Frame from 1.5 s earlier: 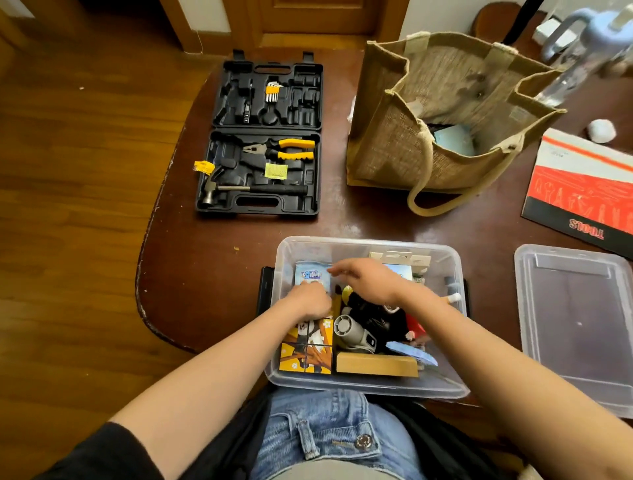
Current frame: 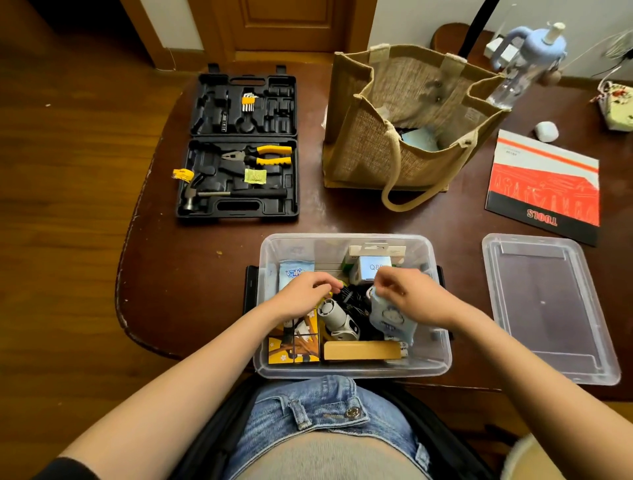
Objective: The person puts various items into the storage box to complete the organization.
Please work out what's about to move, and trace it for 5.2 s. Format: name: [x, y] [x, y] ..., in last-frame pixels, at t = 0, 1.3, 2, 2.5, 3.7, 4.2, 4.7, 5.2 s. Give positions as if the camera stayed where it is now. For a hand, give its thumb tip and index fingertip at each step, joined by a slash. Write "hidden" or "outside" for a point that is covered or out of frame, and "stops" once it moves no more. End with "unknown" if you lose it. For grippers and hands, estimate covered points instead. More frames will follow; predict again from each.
light blue wipes packet: [392, 317] [303, 267] [288, 275] [285, 276] [308, 288] stops
cartoon boy figurine: [394, 288] [394, 288] [394, 288] [394, 288] [429, 310] [421, 267] [333, 254] [293, 251]
left hand: [326, 284]/[342, 286] [285, 261]/[297, 250] [303, 300]/[297, 295] [308, 300]/[299, 301] [358, 277]/[370, 270] [341, 242]/[360, 253] [323, 253]/[297, 225] [294, 242]/[263, 219]
right hand: [377, 288]/[380, 295] [313, 274]/[309, 266] [301, 278]/[286, 256] [297, 286]/[283, 265] [385, 321]/[411, 306] [394, 268]/[383, 263] [327, 273]/[323, 271] [307, 294]/[313, 297]

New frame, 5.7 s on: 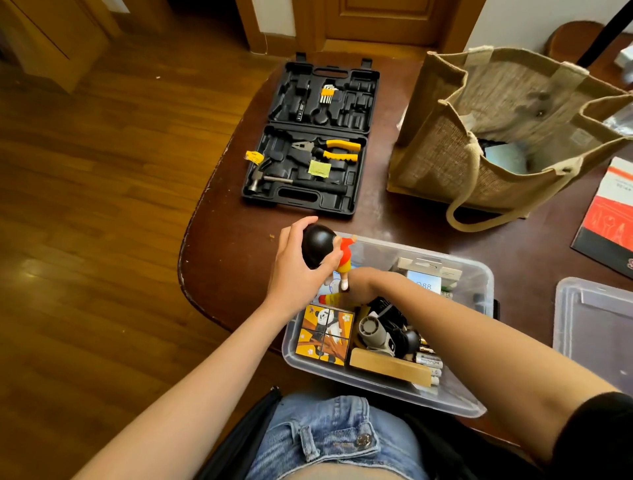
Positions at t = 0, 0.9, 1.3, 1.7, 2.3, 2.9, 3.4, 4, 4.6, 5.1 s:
cartoon boy figurine: [327, 250] [351, 274] [344, 269] [343, 270] [339, 268] [345, 268] stops
grey mini turbo fan: [375, 334] [375, 334] [375, 334] [375, 334] [375, 334] [375, 334] [392, 336] [381, 301] [387, 274] [379, 270]
left hand: [340, 249]/[317, 217] [364, 283]/[351, 256] [360, 272]/[347, 246] [339, 276]/[345, 246] [344, 278]/[330, 247] [358, 274]/[357, 264] [406, 350]/[400, 329] [377, 283]/[380, 286] [391, 270]/[388, 251] [388, 274]/[378, 259]
right hand: [335, 299]/[350, 302] [376, 313]/[392, 311] [381, 300]/[377, 292] [359, 279]/[356, 281] [360, 272]/[351, 274] [412, 288]/[398, 298] [423, 335]/[414, 334] [416, 337]/[416, 340] [407, 320]/[405, 325] [411, 327]/[419, 340]

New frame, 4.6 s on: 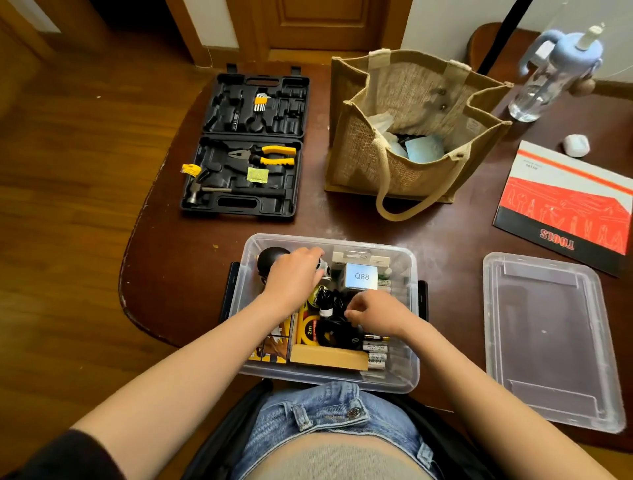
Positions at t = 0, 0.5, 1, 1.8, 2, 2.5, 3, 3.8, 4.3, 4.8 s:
white cylindrical gadget with strap: [365, 302] [365, 302] [365, 302] [363, 301] [365, 302] [387, 304] [390, 299] [382, 311] [390, 306] [393, 295]
black tape roll with yellow label: [316, 296] hidden hidden [314, 297] [321, 294] hidden hidden hidden hidden [331, 331]
left hand: [324, 264]/[321, 247] [324, 269]/[315, 256] [325, 269]/[316, 261] [318, 295]/[322, 283] [322, 295]/[325, 275] [313, 299]/[318, 297] [315, 299]/[316, 283] [319, 301]/[317, 288] [327, 302]/[323, 286] [334, 314]/[344, 305]
right hand: [343, 310]/[344, 315] [349, 316]/[359, 328] [353, 321]/[359, 328] [354, 303]/[366, 309] [355, 303]/[374, 311] [392, 301]/[399, 313] [403, 292]/[399, 304] [394, 304]/[392, 316] [401, 300]/[402, 311] [407, 286]/[404, 291]

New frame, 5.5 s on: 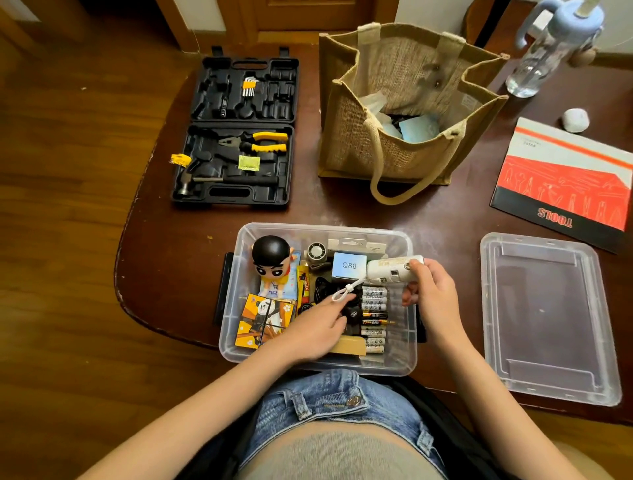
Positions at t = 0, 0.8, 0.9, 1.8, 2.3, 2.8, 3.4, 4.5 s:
white cylindrical gadget with strap: [393, 270] [388, 275] [386, 275] [384, 282] [399, 267] [372, 273] [315, 281] [322, 270]
yellow utility knife: [304, 285] hidden hidden [318, 284] [335, 302] [364, 337] [364, 337] hidden
coiled black cable: [336, 296] [336, 296] [336, 296] [336, 296] [336, 296] [336, 296] [336, 296] [324, 304]
left hand: [347, 311]/[356, 291] [301, 287]/[303, 273] [300, 283]/[301, 270] [316, 287]/[308, 278] [319, 265]/[316, 264] [333, 302]/[327, 323] [305, 287]/[309, 269] [296, 275]/[304, 260]
right hand: [411, 262]/[402, 267] [405, 266]/[398, 271] [403, 265]/[396, 272] [399, 272]/[393, 280] [418, 260]/[408, 268] [387, 270]/[380, 270] [330, 270]/[324, 287] [330, 301]/[331, 301]

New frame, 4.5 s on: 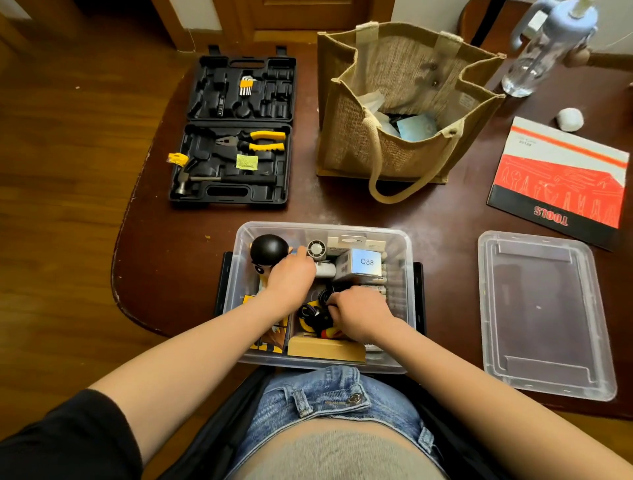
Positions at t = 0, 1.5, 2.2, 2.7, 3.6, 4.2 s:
coiled black cable: [326, 302] [334, 299] [334, 297] [335, 295] [334, 297] [318, 287]
left hand: [295, 274]/[303, 259] [312, 299]/[314, 288] [313, 283]/[303, 264] [313, 289]/[315, 284] [312, 274]/[317, 275] [313, 291]/[330, 254]

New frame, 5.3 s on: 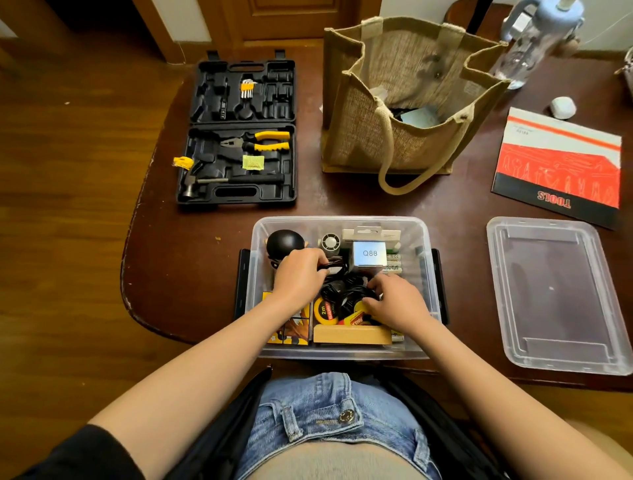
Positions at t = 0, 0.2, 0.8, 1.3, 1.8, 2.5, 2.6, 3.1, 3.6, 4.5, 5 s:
coiled black cable: [337, 284] [337, 280] [338, 263] [320, 272] [289, 259] [288, 259] [290, 258] [306, 256] [331, 255] [340, 276] [337, 275]
black cord bundle with white tie: hidden [339, 298] hidden hidden [328, 285] [340, 286] [359, 285] hidden hidden hidden hidden
left hand: [328, 265]/[328, 259] [328, 261]/[329, 255] [316, 249]/[331, 244] [320, 264]/[329, 256] [291, 244]/[291, 254] [289, 245]/[290, 255] [289, 244]/[290, 254] [309, 250]/[312, 245] [330, 257]/[335, 243] [317, 273]/[320, 266] [323, 270]/[323, 258]
right hand: [361, 297]/[367, 282] [353, 309]/[360, 301] [363, 259]/[356, 248] [340, 259]/[332, 254] [338, 296]/[329, 291] [348, 293]/[345, 281] [370, 291]/[366, 282] [332, 299]/[330, 287] [332, 313]/[334, 300] [336, 302]/[339, 287] [339, 308]/[335, 292]

